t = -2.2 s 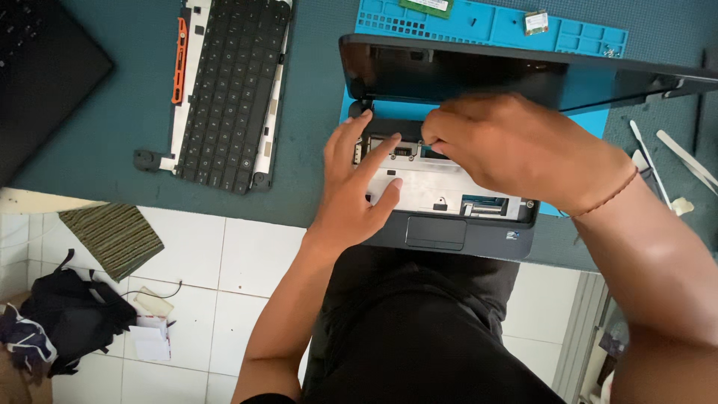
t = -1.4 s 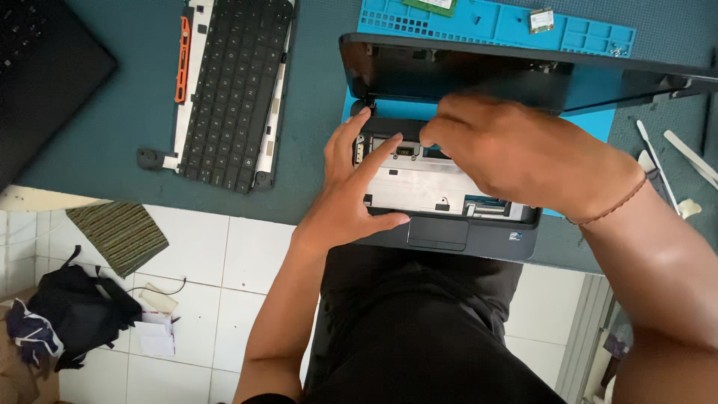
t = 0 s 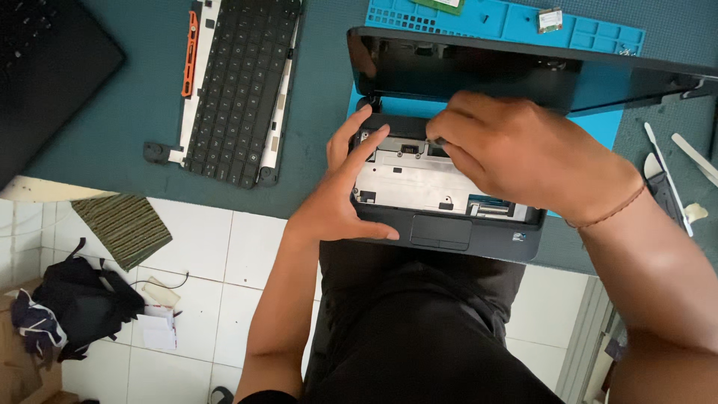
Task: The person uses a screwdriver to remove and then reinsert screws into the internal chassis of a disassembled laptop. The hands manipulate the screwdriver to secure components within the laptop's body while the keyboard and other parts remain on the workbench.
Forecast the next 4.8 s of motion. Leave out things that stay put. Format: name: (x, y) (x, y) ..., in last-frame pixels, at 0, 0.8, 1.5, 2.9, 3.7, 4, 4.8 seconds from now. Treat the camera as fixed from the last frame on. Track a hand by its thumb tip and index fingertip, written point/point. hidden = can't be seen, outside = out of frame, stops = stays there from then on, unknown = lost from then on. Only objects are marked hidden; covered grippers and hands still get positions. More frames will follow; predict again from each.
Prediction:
black and red precision screwdriver: (439, 143) (437, 138) hidden (448, 137) (463, 128) (447, 141) (442, 146)
left hand: (398, 231)/(388, 132) (411, 201)/(408, 148) (409, 214)/(366, 117) (407, 205)/(383, 126) (405, 201)/(391, 135) (386, 182)/(381, 147) (380, 174)/(380, 167)
right hand: (450, 136)/(441, 137) (444, 137)/(445, 133) (438, 144)/(456, 128) (460, 150)/(447, 131) (458, 131)/(458, 122) (439, 146)/(446, 120) (437, 154)/(448, 121)

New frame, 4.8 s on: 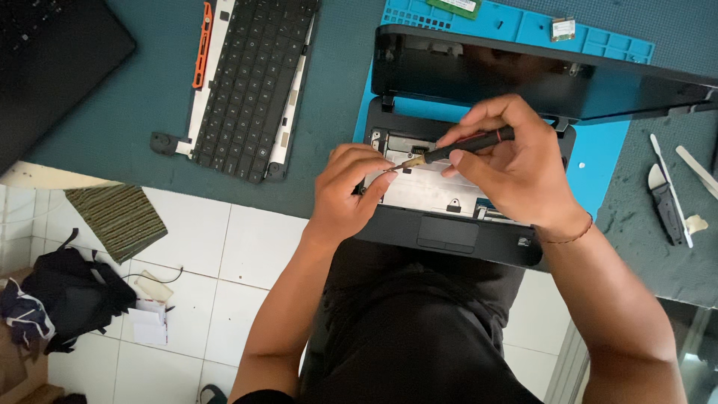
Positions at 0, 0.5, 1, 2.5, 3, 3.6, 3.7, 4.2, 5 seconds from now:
black and red precision screwdriver: (458, 148) (471, 138) (401, 176) (355, 189) (355, 189) (360, 189) (361, 189) (353, 186) (353, 186)
left hand: (393, 174)/(392, 167) (392, 174)/(393, 170) (346, 159)/(348, 154) (350, 181)/(356, 181) stops
right hand: (452, 156)/(465, 124) (463, 145)/(484, 111) (397, 185)/(397, 163) (358, 192)/(382, 194) (370, 185)/(382, 194) (378, 189)/(365, 192) (362, 206)/(380, 187) (357, 188)/(378, 189) (352, 191)/(377, 188)

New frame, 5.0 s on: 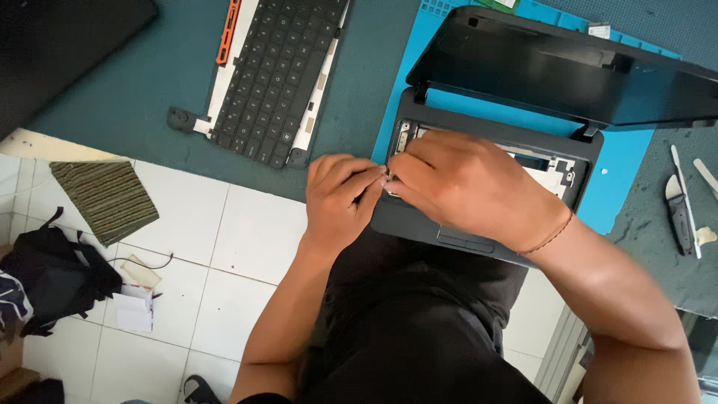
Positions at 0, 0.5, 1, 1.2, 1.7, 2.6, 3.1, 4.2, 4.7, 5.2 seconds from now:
right hand: (390, 181)/(416, 179) (400, 169)/(423, 188) (391, 177)/(415, 183) (404, 173)/(400, 183) (383, 190)/(409, 181) (384, 184)/(414, 183) (391, 176)/(410, 182) (413, 182)/(397, 178) (402, 176)/(408, 182) (407, 178)/(397, 184)

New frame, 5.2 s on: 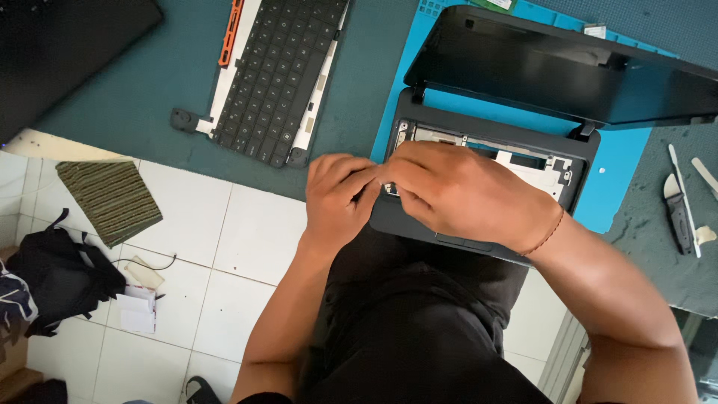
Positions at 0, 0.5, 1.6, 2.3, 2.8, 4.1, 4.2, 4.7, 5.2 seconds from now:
black and red precision screwdriver: hidden (487, 165) (519, 129) (481, 138) (502, 133) (521, 179) (519, 179) (526, 176) (521, 170)
left hand: (376, 171)/(383, 171) (381, 173)/(383, 173) (383, 171)/(386, 174) (384, 172)/(386, 175) (380, 172)/(385, 174) (449, 169)/(452, 164) (449, 170)/(450, 166) (452, 176)/(454, 174) (449, 180)/(453, 175)
right hand: (404, 176)/(393, 182) (503, 154)/(513, 132) (517, 136)/(536, 99) (489, 143)/(468, 125) (501, 141)/(500, 122) (532, 182)/(555, 187) (524, 184)/(555, 188) (543, 178)/(572, 174) (543, 165)/(561, 155)

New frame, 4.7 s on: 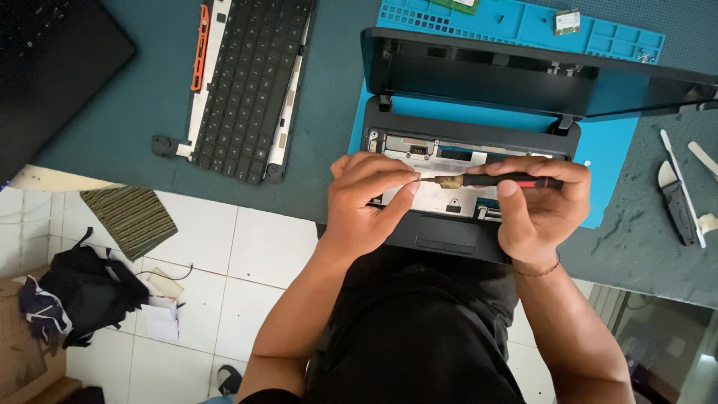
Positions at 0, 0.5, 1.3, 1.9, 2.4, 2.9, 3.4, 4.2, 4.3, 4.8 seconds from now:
black and red precision screwdriver: (489, 181) (488, 173) (484, 168) (495, 141) (468, 135) (443, 140) (453, 136) (454, 141) stops
right hand: (506, 181)/(536, 176) (508, 168)/(529, 155) (508, 158)/(519, 146) (497, 140)/(505, 129) (465, 139)/(465, 118) (446, 148)/(443, 125) (465, 140)/(465, 122) (446, 144)/(497, 131) (467, 144)/(464, 110) (467, 150)/(463, 115)

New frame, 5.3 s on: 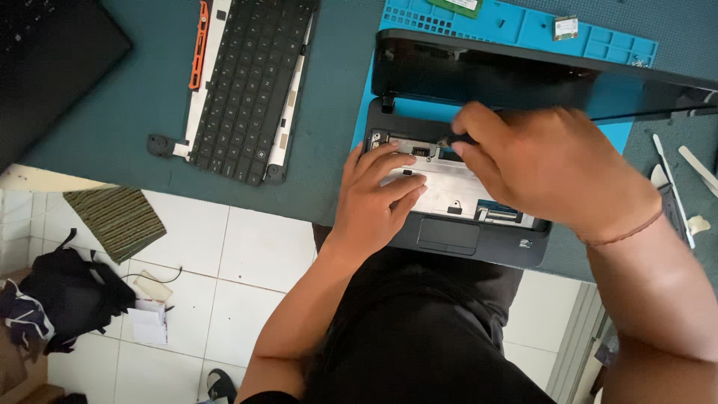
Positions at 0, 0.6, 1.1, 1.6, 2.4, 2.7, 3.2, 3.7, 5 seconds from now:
black and red precision screwdriver: (459, 140) (468, 137) (463, 139) (462, 138) (464, 135) (460, 140) (460, 141) (457, 144) (497, 166)
right hand: (465, 148)/(475, 130) (450, 137)/(498, 130) (452, 145)/(500, 123) (458, 150)/(489, 126) (451, 134)/(495, 126) (462, 147)/(478, 136) (464, 144)/(490, 136) (462, 155)/(496, 136) (498, 169)/(522, 154)

